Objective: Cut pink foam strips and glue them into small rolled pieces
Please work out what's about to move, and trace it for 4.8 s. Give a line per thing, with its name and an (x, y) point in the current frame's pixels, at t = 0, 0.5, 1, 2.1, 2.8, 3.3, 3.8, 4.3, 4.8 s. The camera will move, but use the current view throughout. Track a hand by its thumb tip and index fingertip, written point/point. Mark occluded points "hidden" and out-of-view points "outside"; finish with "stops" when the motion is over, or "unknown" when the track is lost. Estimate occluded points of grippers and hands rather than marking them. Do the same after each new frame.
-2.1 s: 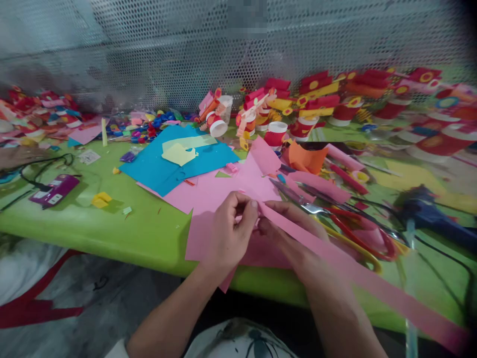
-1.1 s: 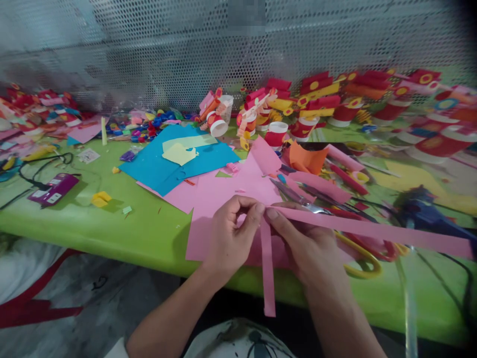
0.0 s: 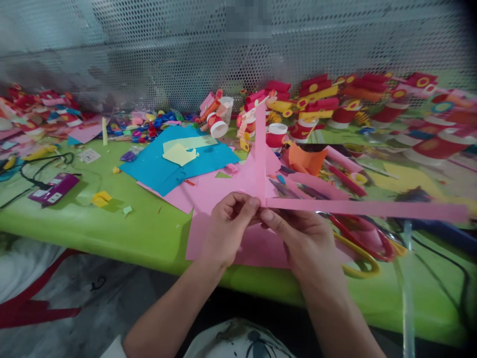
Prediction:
folded pink strip with two tails: (263, 202) (266, 210) (265, 207) (259, 204) (263, 208) (258, 206) (263, 207) (266, 209) (267, 212)
left hand: (262, 197)/(256, 205) (268, 207)/(262, 216) (264, 203)/(260, 213) (260, 203)/(259, 198) (265, 204)/(264, 211) (259, 203)/(257, 214) (266, 206)/(262, 211) (260, 203)/(263, 208) (267, 206)/(263, 211)
right hand: (260, 212)/(264, 202) (263, 213)/(264, 215) (261, 213)/(263, 208) (263, 212)/(263, 198) (266, 208)/(264, 215) (261, 210)/(261, 217) (266, 208)/(263, 215) (269, 206)/(268, 218) (266, 212)/(268, 218)

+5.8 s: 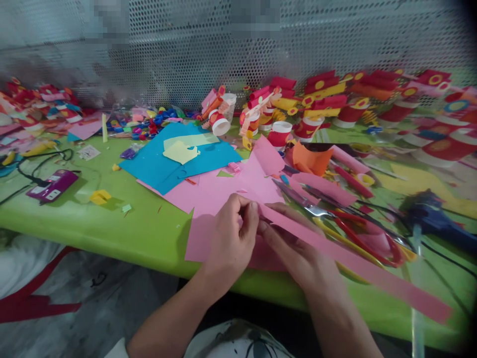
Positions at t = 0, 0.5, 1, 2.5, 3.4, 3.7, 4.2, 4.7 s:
folded pink strip with two tails: (262, 208) (269, 210) (270, 210) (270, 214) (250, 205) (239, 183) (257, 197) (256, 203)
left hand: (255, 202)/(256, 214) (267, 216)/(268, 213) (269, 213)/(269, 207) (264, 211)/(267, 203) (251, 199)/(245, 204) (237, 181)/(231, 189) (254, 196)/(252, 199) (256, 200)/(250, 209)
right hand: (259, 219)/(257, 214) (272, 211)/(265, 209) (272, 211)/(265, 208) (266, 213)/(262, 211) (254, 211)/(250, 216) (327, 175)/(293, 182) (260, 205)/(263, 203) (258, 208)/(261, 212)

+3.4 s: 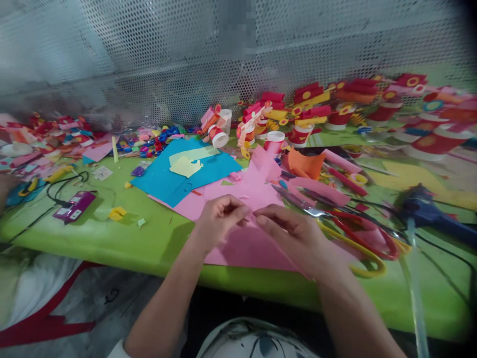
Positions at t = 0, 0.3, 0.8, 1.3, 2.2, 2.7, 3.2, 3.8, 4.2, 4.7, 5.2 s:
folded pink strip with two tails: (251, 213) (240, 194) (257, 204) (258, 210) (255, 209) (257, 209) (261, 212) stops
left hand: (252, 207)/(247, 212) (238, 193)/(234, 199) (254, 204)/(253, 207) (257, 208)/(252, 216) (257, 205)/(255, 216) (257, 206)/(254, 215) (262, 211)/(262, 214) (263, 214)/(261, 219) (265, 219)/(250, 200) (264, 218)/(263, 216) (262, 219)/(259, 217)
right hand: (255, 218)/(252, 222) (317, 181)/(288, 189) (261, 211)/(263, 210) (260, 214)/(263, 218) (266, 218)/(256, 212) (264, 218)/(258, 210) (262, 213)/(264, 215) (264, 211)/(266, 217) (262, 210)/(264, 214) stops

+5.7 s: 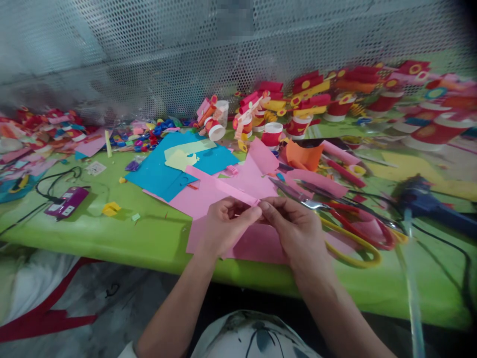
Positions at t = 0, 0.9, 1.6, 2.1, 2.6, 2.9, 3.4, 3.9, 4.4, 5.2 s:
folded pink strip with two tails: (257, 203) (260, 202) (257, 207) (258, 206) (254, 203) (253, 209) (251, 208) (250, 209) (250, 210) (230, 180)
left hand: (262, 208)/(259, 207) (250, 201)/(256, 204) (258, 203)/(255, 207) (255, 200)/(256, 209) (249, 200)/(251, 208) (250, 203)/(252, 211) (248, 201)/(248, 210) (248, 207)/(252, 205) (247, 212)/(250, 208) (226, 188)/(227, 188)
right hand: (258, 202)/(258, 204) (263, 202)/(262, 205) (259, 203)/(259, 207) (260, 205)/(256, 204) (253, 208)/(256, 202) (257, 207)/(256, 207) (252, 205)/(249, 203) (250, 208)/(247, 213) (241, 211)/(245, 220) (268, 196)/(269, 186)

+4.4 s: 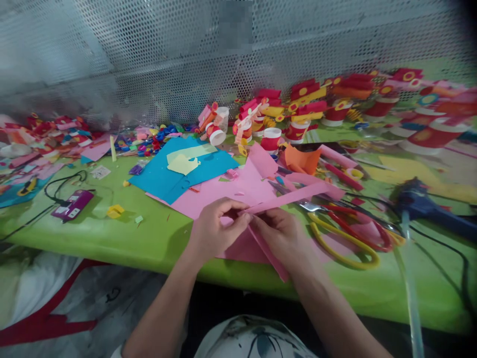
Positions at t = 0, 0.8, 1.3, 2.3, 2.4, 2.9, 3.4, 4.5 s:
folded pink strip with two tails: (249, 212) (230, 183) (246, 195) (253, 201) stops
left hand: (247, 214)/(249, 210) (227, 191)/(228, 191) (243, 194)/(236, 197) (250, 199)/(248, 205) (251, 200)/(248, 206) (255, 197)/(252, 200) (254, 202)/(252, 197) (259, 204)/(254, 202)
right hand: (241, 213)/(245, 222) (266, 198)/(267, 189) (255, 200)/(259, 194) (257, 204)/(257, 204) (258, 206)/(255, 202) (265, 209)/(254, 204) (259, 204)/(258, 197) (259, 200)/(256, 203)

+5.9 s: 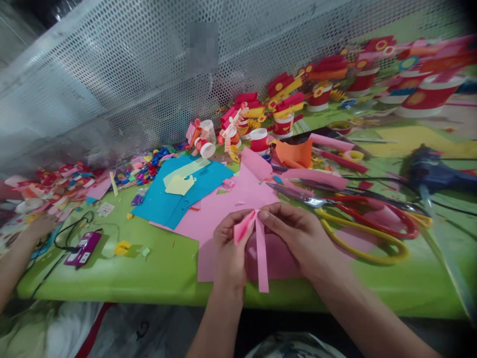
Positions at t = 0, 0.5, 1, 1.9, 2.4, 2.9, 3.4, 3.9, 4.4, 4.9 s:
folded pink strip with two tails: (256, 214) (259, 217) (255, 216) (261, 218) (256, 214) (258, 215) (254, 219) (234, 206) (251, 215) (251, 217)
left hand: (253, 215)/(250, 212) (256, 215)/(252, 212) (251, 213)/(250, 213) (258, 213)/(255, 215) (253, 211)/(254, 213) (255, 218)/(265, 209) (253, 217)/(255, 214) (233, 206)/(231, 213) (252, 215)/(250, 217) (250, 215)/(250, 217)
right hand: (257, 210)/(259, 220) (258, 217)/(261, 220) (260, 219)/(251, 218) (255, 222)/(258, 219) (257, 217)/(259, 213) (258, 216)/(264, 225) (252, 220)/(255, 227) unknown

